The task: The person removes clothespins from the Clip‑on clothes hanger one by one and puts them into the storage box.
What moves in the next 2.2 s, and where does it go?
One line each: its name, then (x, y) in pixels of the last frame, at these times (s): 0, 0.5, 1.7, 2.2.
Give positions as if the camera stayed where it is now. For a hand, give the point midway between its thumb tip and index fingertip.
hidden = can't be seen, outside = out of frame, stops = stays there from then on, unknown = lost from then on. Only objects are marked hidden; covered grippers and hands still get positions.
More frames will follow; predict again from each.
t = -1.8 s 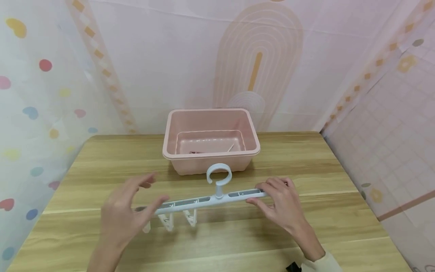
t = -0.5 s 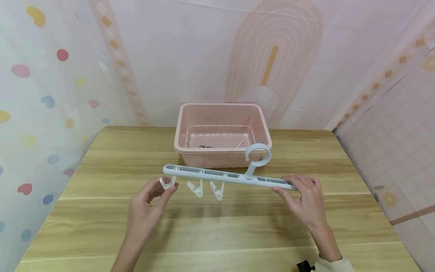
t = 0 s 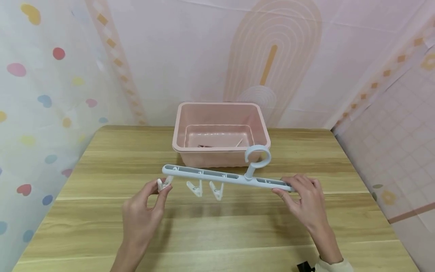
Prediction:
white clothespin: (164, 184) (164, 184) (174, 182) (184, 142)
left hand: (159, 184) (155, 185) (170, 184) (174, 145)

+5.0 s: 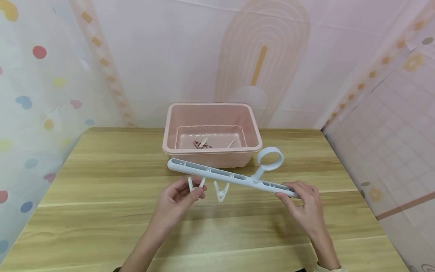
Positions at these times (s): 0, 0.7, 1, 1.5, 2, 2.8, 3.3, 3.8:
white clothespin: (196, 186) (188, 182) (189, 182) (189, 181) (190, 187) (174, 163) (194, 129) (190, 135)
left hand: (193, 185) (180, 185) (180, 182) (176, 181) (188, 188) (167, 160) (180, 132) (180, 137)

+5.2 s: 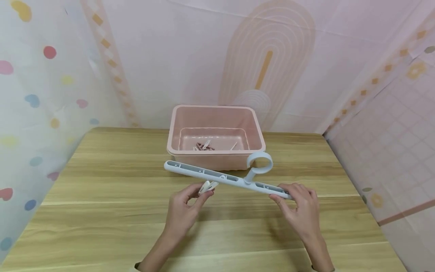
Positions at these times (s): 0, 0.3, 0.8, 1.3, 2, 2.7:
white clothespin: (207, 187) (208, 187) (209, 186) (210, 190) (195, 160) (197, 130)
left hand: (203, 189) (201, 188) (196, 185) (207, 195) (183, 168) (186, 131)

